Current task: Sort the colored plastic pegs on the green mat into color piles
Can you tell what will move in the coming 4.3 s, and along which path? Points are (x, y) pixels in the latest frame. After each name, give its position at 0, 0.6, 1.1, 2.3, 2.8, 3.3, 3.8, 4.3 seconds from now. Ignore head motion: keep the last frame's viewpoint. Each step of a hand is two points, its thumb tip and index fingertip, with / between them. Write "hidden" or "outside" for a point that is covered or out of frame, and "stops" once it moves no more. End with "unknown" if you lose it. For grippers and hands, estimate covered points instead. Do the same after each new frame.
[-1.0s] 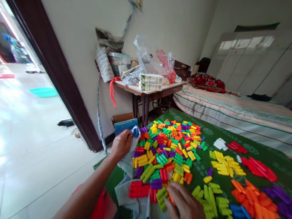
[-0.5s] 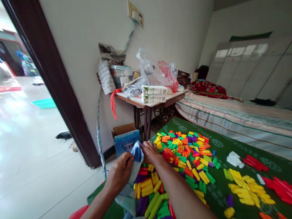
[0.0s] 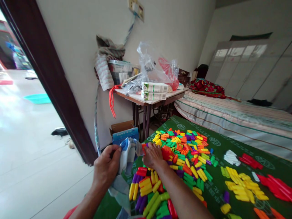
blue and gray checked cloth: (126, 163) (127, 166) (123, 162) hidden (111, 172) (134, 196) (137, 193) (127, 202)
heap of mixed-color pegs: (176, 164) (177, 163) (176, 161) (183, 168) (195, 173) stops
left hand: (120, 149)/(120, 151) (127, 151)/(127, 153) (121, 146)/(119, 147) unknown
right hand: (145, 156)/(145, 153) (140, 154)/(143, 148) (144, 154)/(145, 149) (125, 204)/(121, 166) outside (158, 187)/(151, 187) (156, 209)/(149, 186) outside

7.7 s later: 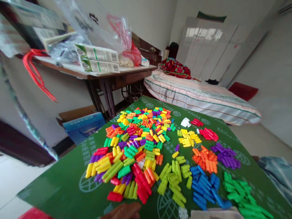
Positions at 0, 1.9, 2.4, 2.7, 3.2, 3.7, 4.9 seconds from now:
heap of mixed-color pegs: (135, 146) (132, 144) (128, 141) (128, 143) (127, 146) stops

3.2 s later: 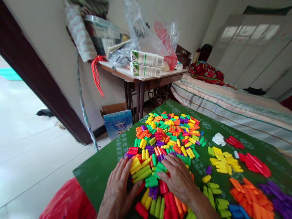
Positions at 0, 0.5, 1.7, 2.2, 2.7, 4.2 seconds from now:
heap of mixed-color pegs: (162, 152) (162, 152) (160, 149) (158, 146) (156, 145) (154, 142)
left hand: (138, 180)/(132, 160) (138, 179)/(131, 160) (134, 176)/(128, 158) (135, 173)/(129, 156) (137, 174)/(132, 152) (158, 201)/(162, 178)
right hand: (159, 173)/(160, 164) (163, 169)/(162, 160) (162, 160)/(162, 157) (155, 166)/(159, 157) (162, 162)/(169, 153) (162, 166)/(170, 157)

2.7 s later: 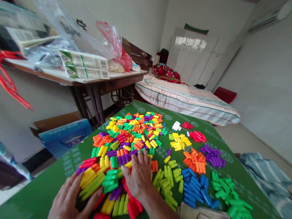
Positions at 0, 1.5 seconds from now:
left hand: (94, 192)/(84, 170) (122, 207)/(122, 182)

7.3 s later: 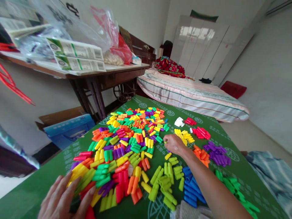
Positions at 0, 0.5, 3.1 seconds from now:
lime green double peg: (166, 142) (161, 156) (161, 156)
right hand: (167, 145)/(164, 143) (171, 152)/(169, 155) (154, 141)/(152, 140)

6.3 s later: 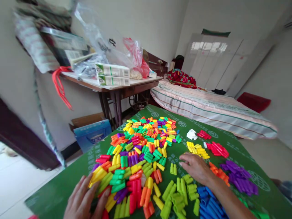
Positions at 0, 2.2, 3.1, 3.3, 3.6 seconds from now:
right hand: (182, 163)/(179, 163) (125, 208)/(128, 186) (124, 213)/(128, 185) (122, 212)/(128, 185) (119, 214)/(127, 187)

